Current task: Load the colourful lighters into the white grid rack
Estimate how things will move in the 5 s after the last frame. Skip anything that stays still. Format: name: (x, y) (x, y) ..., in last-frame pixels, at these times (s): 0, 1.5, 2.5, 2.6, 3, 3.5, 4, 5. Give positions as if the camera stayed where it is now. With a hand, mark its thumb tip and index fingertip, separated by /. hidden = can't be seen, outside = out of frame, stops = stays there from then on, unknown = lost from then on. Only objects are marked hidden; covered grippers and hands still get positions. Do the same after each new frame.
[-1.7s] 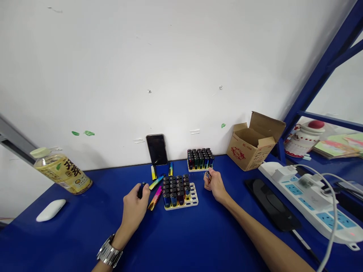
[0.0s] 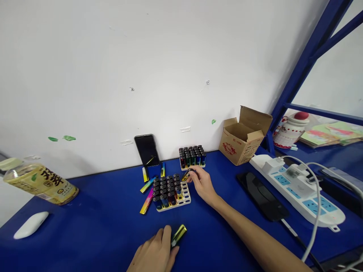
pink and yellow lighter: (147, 201) (147, 201) (147, 194) (147, 191) (146, 180) (168, 190) (130, 183) (133, 188)
turquoise and yellow lighter: (148, 184) (148, 184) (148, 184) (149, 183) (150, 175) (185, 177) (196, 173) (197, 174)
right hand: (191, 171)/(186, 171) (183, 178)/(179, 179) (184, 177)/(178, 175) (184, 177)/(178, 175) (186, 176)/(182, 168) (190, 174)/(181, 171) (189, 170)/(197, 183) (191, 174)/(200, 182)

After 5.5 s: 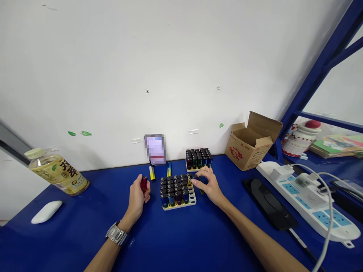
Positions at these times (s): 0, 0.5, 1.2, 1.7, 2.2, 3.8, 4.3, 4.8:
pink and yellow lighter: (144, 184) (146, 183) (190, 185) stops
turquoise and yellow lighter: (201, 184) (191, 184) hidden hidden (190, 181) stops
white and yellow lighter: (152, 173) (152, 173) (152, 173) (152, 176) (152, 179) (209, 172) stops
blue and yellow lighter: (169, 170) (169, 170) (169, 170) (169, 170) (169, 170) hidden (152, 173) (157, 171)
left hand: (143, 173)/(148, 187) (144, 173)/(152, 185) (164, 190)/(167, 177) (156, 183)/(155, 184) (150, 185)/(151, 182) unknown
right hand: (193, 178)/(196, 181) (188, 182)/(188, 182) (197, 181)/(193, 185) (192, 188)/(192, 191) (188, 198)/(197, 192) (202, 169)/(210, 181) unknown

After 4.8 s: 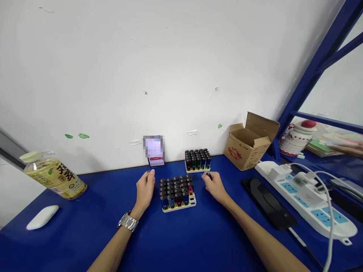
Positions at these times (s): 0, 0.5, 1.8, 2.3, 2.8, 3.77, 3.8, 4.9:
white grid rack: (178, 196) (178, 196) (178, 196) (178, 196) (179, 190) (181, 185) stops
white and yellow lighter: (208, 175) (204, 178) (198, 195) hidden hidden hidden hidden hidden
blue and yellow lighter: (156, 173) (164, 171) (192, 190) hidden hidden hidden hidden hidden
right hand: (202, 173)/(209, 182) (197, 177)/(200, 180) (189, 210)/(203, 206) (191, 209)/(191, 180) (190, 173)/(185, 167) stops

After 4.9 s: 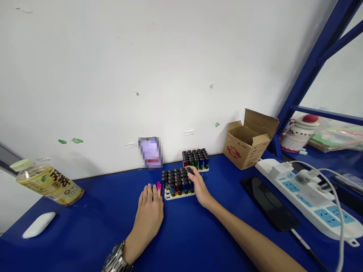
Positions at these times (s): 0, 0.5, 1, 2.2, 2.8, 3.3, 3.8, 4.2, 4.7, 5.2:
bunch of pink and blue lighters: (158, 188) (155, 179) (155, 179) (155, 179) (155, 179) (156, 182) (162, 178) stops
bunch of green, blue and red lighters: hidden hidden (157, 170) (141, 181) (139, 184) (140, 179) (148, 176) (147, 180) stops
bunch of pink and white lighters: hidden hidden hidden hidden hidden hidden hidden (164, 185) (164, 185) (151, 200)
left hand: (157, 197)/(155, 185) (159, 185)/(160, 167) (158, 166)/(157, 163) (145, 176)/(142, 179) (143, 185)/(132, 179) (151, 178)/(144, 170) (159, 179)/(156, 173) (169, 185)/(166, 183) (165, 181)/(162, 183) (147, 195)/(149, 194)

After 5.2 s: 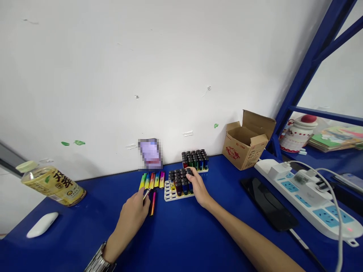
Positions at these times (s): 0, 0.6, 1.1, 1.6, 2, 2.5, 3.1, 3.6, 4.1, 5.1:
bunch of pink and white lighters: (150, 200) (152, 205) (152, 205) (152, 205) (152, 205) (152, 205) (158, 201) hidden hidden (158, 207)
bunch of blue and yellow lighters: hidden (170, 178) (153, 174) (156, 175) (133, 204) (138, 204) (138, 200) (140, 201) stops
bunch of red and yellow lighters: hidden hidden hidden hidden hidden hidden hidden (162, 184) (165, 184) (147, 186)
left hand: (147, 195)/(149, 194) (173, 182)/(176, 171) (156, 166)/(154, 165) (164, 172)/(159, 177) (141, 196)/(134, 198) (134, 198)/(137, 193) (161, 194)/(160, 185) (169, 183)/(169, 181) (172, 180)/(170, 179) (144, 184)/(143, 189)

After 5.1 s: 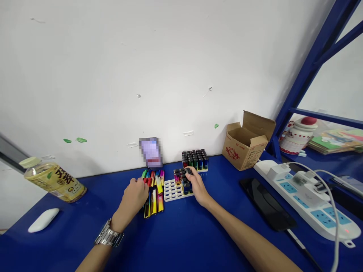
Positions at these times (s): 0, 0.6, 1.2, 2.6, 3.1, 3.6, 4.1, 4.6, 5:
bunch of red and yellow lighters: (147, 184) (140, 192) (140, 192) (140, 192) (140, 192) (140, 192) hidden hidden hidden
bunch of multicoloured lighters: hidden (177, 175) (154, 188) (151, 188) (151, 188) hidden hidden hidden hidden
bunch of dark blue and gold lighters: hidden hidden hidden (173, 180) (175, 181) (166, 189) (154, 188) (157, 195) (157, 194)
left hand: (144, 182)/(143, 187) (179, 175)/(181, 171) (155, 182)/(153, 177) (179, 178)/(177, 179) (181, 180)/(178, 177) (168, 181)/(164, 189) (152, 184)/(150, 187) (154, 182)/(150, 178) (161, 188)/(157, 176)

